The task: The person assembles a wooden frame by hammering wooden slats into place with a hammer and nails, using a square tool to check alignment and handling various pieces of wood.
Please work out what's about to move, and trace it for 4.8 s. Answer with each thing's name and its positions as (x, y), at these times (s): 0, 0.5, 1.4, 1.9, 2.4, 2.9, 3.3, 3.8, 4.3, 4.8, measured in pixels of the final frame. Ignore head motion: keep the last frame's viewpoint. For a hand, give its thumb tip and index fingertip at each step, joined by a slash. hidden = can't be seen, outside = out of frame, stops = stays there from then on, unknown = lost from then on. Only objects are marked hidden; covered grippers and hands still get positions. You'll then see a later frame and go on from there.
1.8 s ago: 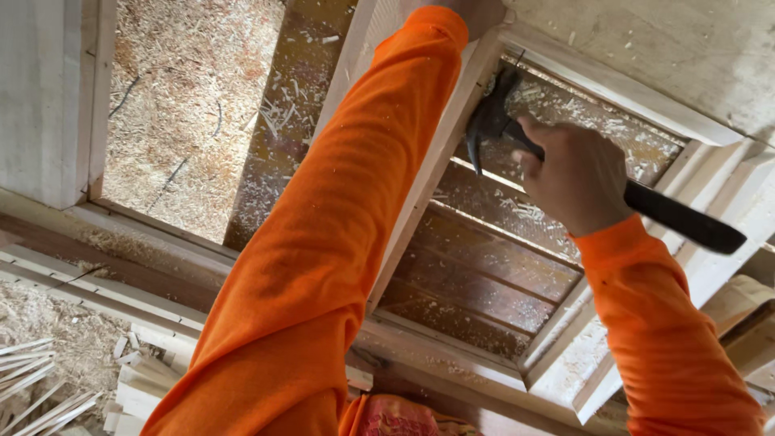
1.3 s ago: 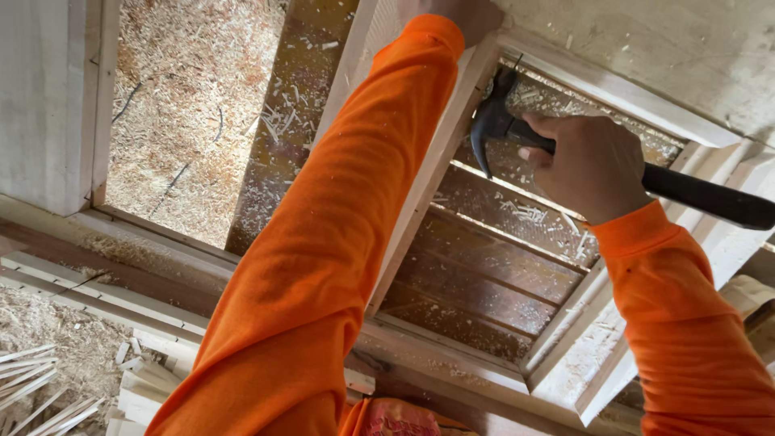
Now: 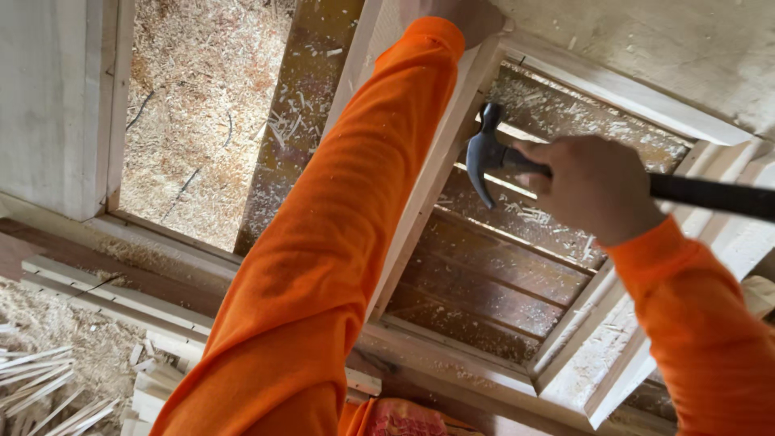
black claw hammer: (581, 173) (590, 207) (552, 205) (552, 205) (552, 205) (541, 227) (447, 280) (494, 269) (473, 300) (442, 297)
left hand: (498, 15)/(481, 1) (516, 20)/outside (351, 191)/(332, 156) (355, 194)/(336, 162) (351, 190)/(333, 157) (352, 187)/(333, 153) (348, 184)/(334, 154) (348, 186)/(330, 155) (346, 186)/(327, 151) (341, 191)/(335, 153)
right hand: (528, 173)/(523, 138) (562, 194)/(582, 167) (387, 269)/(384, 261) (381, 280)/(378, 277) (530, 219)/(562, 201) (524, 228)/(532, 227) (437, 298)/(447, 291) (486, 284)/(492, 293) (464, 327)/(469, 320) (430, 321)/(434, 316)

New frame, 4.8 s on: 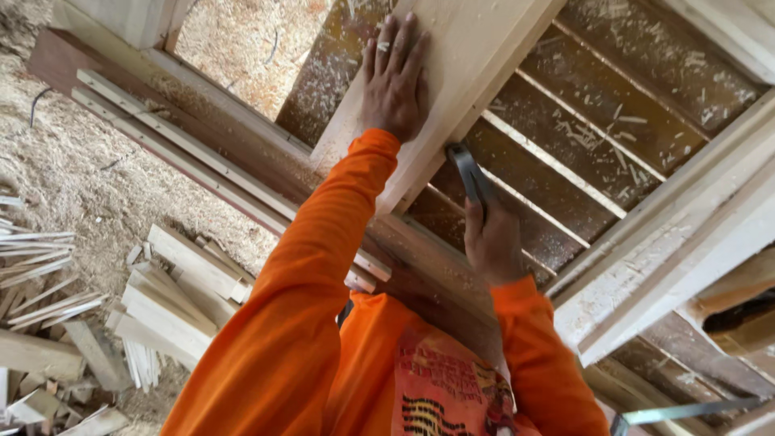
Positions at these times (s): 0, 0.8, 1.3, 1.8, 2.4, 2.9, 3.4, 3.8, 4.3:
black claw hammer: (478, 200) (569, 194) (549, 93) (607, 94) (655, 128) stops
flat wooden slat: (484, 103) (484, 103) (484, 103) (484, 103) (480, 94) (476, 98) (490, 101) (555, 136) (584, 113)
left hand: (415, 70)/(423, 28) (418, 76)/(423, 36) (421, 74)/(424, 35) (417, 68)/(418, 25) (417, 74)/(421, 37) (416, 76)/(419, 36) (419, 67)/(423, 29) (443, 68)/(446, 30) (469, 46)/(472, 1)
right hand: (473, 201)/(468, 213) (590, 182)/(549, 203) (550, 95)/(526, 132) (607, 99)/(577, 133) (422, 175)/(422, 176) (421, 176)/(418, 180) (437, 192)/(442, 193) (547, 255)/(545, 243) (591, 244)/(587, 236)

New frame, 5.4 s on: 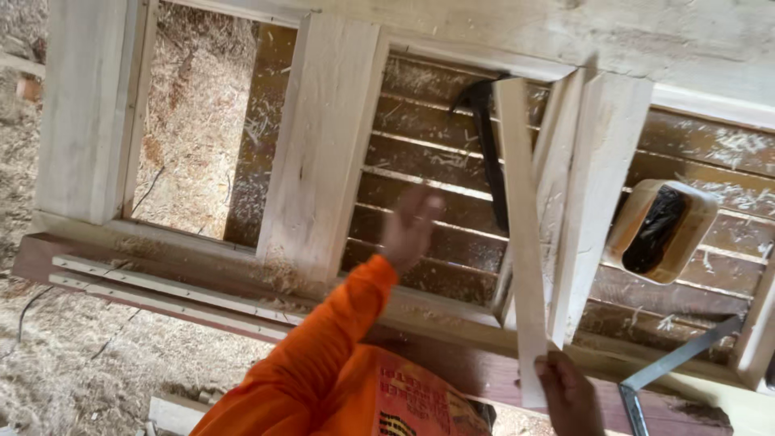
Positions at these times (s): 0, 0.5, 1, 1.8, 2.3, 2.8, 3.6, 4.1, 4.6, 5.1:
black claw hammer: (489, 148) (480, 154) (477, 143) (478, 144) (453, 162) stops
flat wooden slat: (523, 242) (510, 238) (524, 200) (518, 204) (518, 196) (497, 214) (513, 220) (474, 208) (464, 209) (472, 205)
left hand: (429, 192)/(429, 182) (501, 125)/(492, 125) (512, 63)/(515, 62) (485, 183)/(461, 168) (498, 248)/(495, 245) (475, 254)/(475, 250) (500, 262)/(496, 261) (453, 244)/(449, 243) (441, 237)/(436, 233) (446, 239)/(440, 233)
right hand: (535, 361)/(529, 353) (480, 301)/(519, 276) (493, 262)/(534, 241) (485, 258)/(523, 240) (507, 253)/(538, 234) (497, 266)/(512, 249) (508, 302)/(515, 300) (457, 315)/(458, 300) (457, 330)/(462, 309) (449, 333)/(459, 311)

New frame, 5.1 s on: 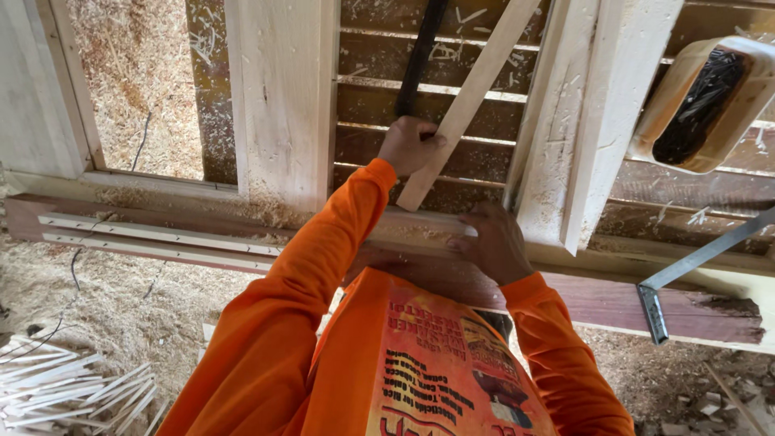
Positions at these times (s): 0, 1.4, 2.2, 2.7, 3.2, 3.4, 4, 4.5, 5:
flat wooden slat: (475, 91) (535, 57) (567, 76) (574, 54) (589, 20) outside (578, 51) (541, 158) (541, 158)
mitered wooden molding strip: (593, 115) (603, 77) (596, 96) (597, 79) (565, 77) (563, 79) (550, 98) (553, 120) (540, 125)
left hand: (444, 139)/(437, 132) (495, 158)/(490, 157) (495, 202)/(492, 201) (503, 150)/(495, 149) (524, 69)/(515, 87) (577, 9)/(555, 38) (514, 153)/(496, 159) (496, 238)/(490, 224) (503, 256)/(490, 228)
right hand: (452, 245)/(463, 220) (568, 190)/(596, 182) (566, 187)/(586, 190) (563, 184)/(582, 187) (533, 202)/(544, 208) (531, 199)/(542, 203) (521, 162)/(542, 169) (527, 163)/(548, 172) (518, 167)/(536, 177)

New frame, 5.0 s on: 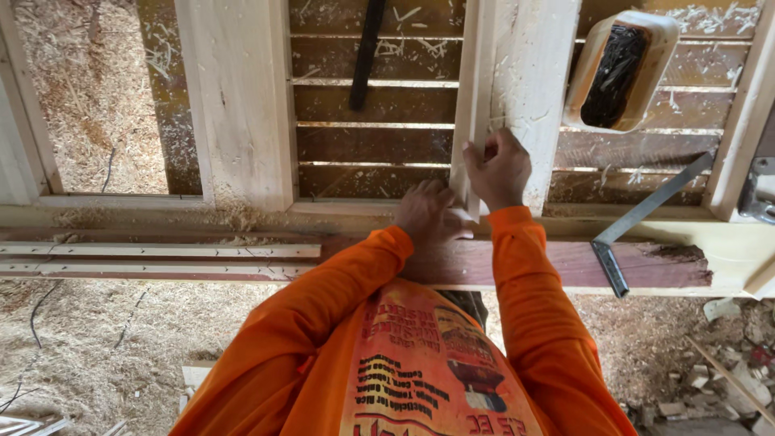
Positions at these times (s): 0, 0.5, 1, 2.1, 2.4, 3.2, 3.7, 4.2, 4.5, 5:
black claw hammer: (368, 46) (368, 46) (368, 46) (368, 46) (368, 46) (380, 4) (635, 89) outside outside outside
mitered wooden molding strip: (481, 103) (479, 105) (485, 85) (482, 75) (472, 54) (456, 81) stops
left hand: (467, 230)/(452, 206) (472, 216)/(454, 209) (475, 212)/(449, 207) (466, 210)/(441, 195) (458, 205)/(435, 186) (267, 175)/(255, 168) (317, 123)/(284, 102) (633, 63)/(625, 70) (619, 54)/(609, 61) (641, 102)/(634, 99)
right hand: (467, 144)/(485, 150) (470, 127)/(482, 146) (474, 125)/(498, 147) (466, 160)/(501, 158) (458, 159)/(485, 157) (376, 29)/(388, 43) (592, 127)/(608, 87) outside outside outside

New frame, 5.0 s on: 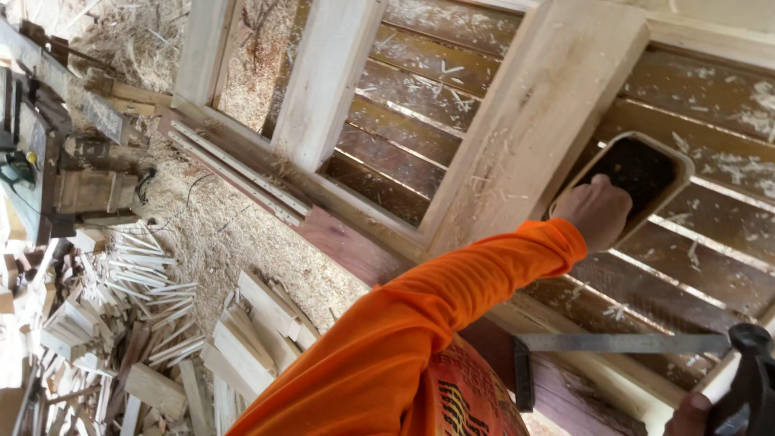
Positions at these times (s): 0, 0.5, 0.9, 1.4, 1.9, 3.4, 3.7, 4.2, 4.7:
black claw hammer: (745, 394) (617, 309) (467, 242) (400, 161) (399, 145) (397, 167) (437, 116) (394, 169) (406, 146)
left hand: (610, 215)/(608, 209) (402, 179)/(402, 180) (392, 198)/(393, 196) (390, 198)/(394, 196) (401, 207)/(400, 207) (385, 217)/(380, 206) (384, 218)/(378, 209) (383, 211)/(380, 201) (382, 211)/(379, 200)
right hand: (692, 352)/(729, 343) (605, 317)/(636, 305) (478, 259)/(485, 265) (427, 195)/(436, 203) (424, 173)/(436, 178) (423, 180)/(434, 179) (459, 151)/(465, 164) (427, 176)/(438, 179) (425, 174)/(436, 180)

